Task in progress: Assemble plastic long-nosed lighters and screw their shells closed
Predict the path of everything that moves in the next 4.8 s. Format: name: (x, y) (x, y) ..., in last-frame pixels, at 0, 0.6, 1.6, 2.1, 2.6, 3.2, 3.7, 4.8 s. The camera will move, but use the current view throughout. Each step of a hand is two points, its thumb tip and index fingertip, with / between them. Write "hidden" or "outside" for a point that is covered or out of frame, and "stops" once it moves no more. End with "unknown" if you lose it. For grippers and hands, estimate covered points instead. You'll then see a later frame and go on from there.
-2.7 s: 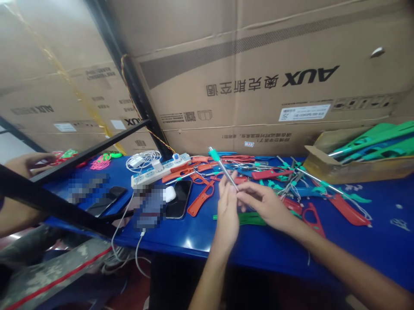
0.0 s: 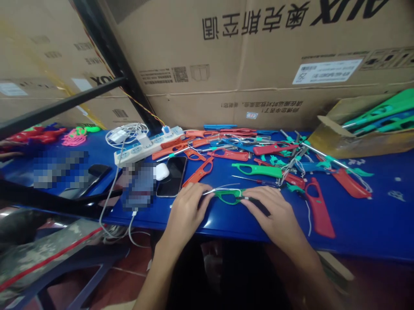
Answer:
left hand: (213, 195)/(214, 191) (215, 195)/(216, 188) (213, 196)/(219, 189) (216, 197)/(219, 193) (215, 197)/(213, 190) (214, 196)/(215, 193) (221, 204)/(218, 198) (214, 198)/(216, 188)
right hand: (245, 201)/(243, 199) (244, 202)/(242, 200) (246, 201)/(245, 198) (246, 201)/(243, 199) (247, 201)/(245, 198) (245, 207)/(241, 205) (252, 205)/(246, 200) (244, 213)/(238, 210)

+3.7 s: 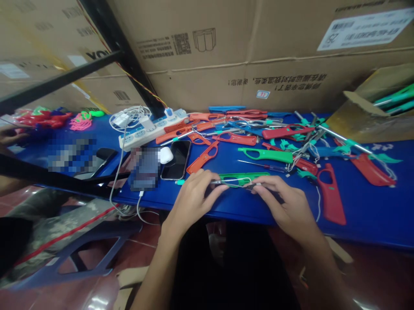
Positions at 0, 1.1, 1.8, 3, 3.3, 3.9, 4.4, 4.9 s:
metal lighter tube with teal tip and white wires: (208, 182) (203, 184) (203, 174) (204, 182) (204, 185) stops
left hand: (225, 188)/(222, 182) (218, 182)/(221, 172) (221, 176)/(227, 171) (220, 184)/(222, 185) stops
right hand: (257, 189)/(251, 184) (249, 197)/(242, 193) (249, 184)/(244, 183) (250, 183)/(245, 183) (250, 185)/(245, 184) (250, 185)/(244, 188) (249, 183)/(243, 187) (249, 194)/(246, 188)

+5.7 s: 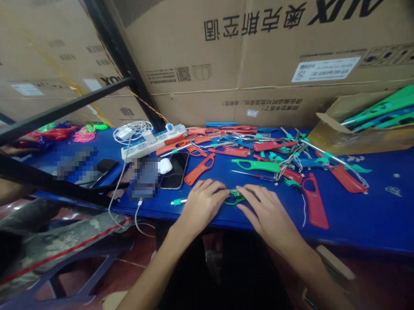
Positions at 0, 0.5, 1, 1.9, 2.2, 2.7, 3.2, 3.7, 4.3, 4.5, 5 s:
left hand: (227, 197)/(231, 193) (227, 197)/(229, 198) (228, 200)/(226, 200) (232, 193)/(230, 184) (235, 186)/(236, 189) (229, 184)/(229, 185) (226, 179)/(223, 177) (274, 157)/(267, 157) (285, 150)/(280, 153) (269, 135)/(270, 132) (205, 205)/(212, 190)
right hand: (240, 205)/(237, 191) (239, 207)/(236, 196) (236, 210)/(236, 197) (244, 202)/(241, 194) (245, 201)/(241, 195) (244, 201)/(241, 194) (244, 201)/(241, 194) (245, 200)/(241, 194) (245, 200)/(241, 194) (245, 200)/(242, 194) (246, 204)/(241, 199)

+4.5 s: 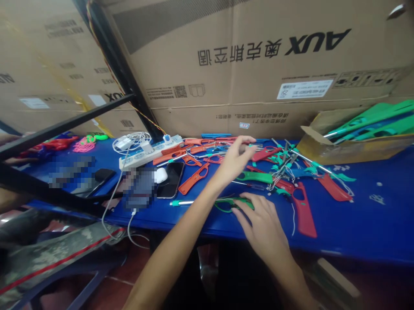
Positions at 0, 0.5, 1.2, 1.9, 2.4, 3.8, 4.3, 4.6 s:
small teal trigger piece: hidden (201, 212) (223, 205) (223, 206) (225, 204) (226, 205) stops
left hand: (257, 146)/(259, 143) (197, 213)/(204, 198) (212, 205)/(217, 202) (217, 203)/(216, 205) (222, 204)/(216, 202) (223, 205)/(217, 202) (222, 204)/(220, 202) (220, 203)/(224, 204)
right hand: (237, 209)/(234, 202) (238, 213)/(233, 207) (237, 212)/(233, 206) (238, 214)/(232, 208) (238, 213)/(232, 207) (242, 210)/(235, 210) stops

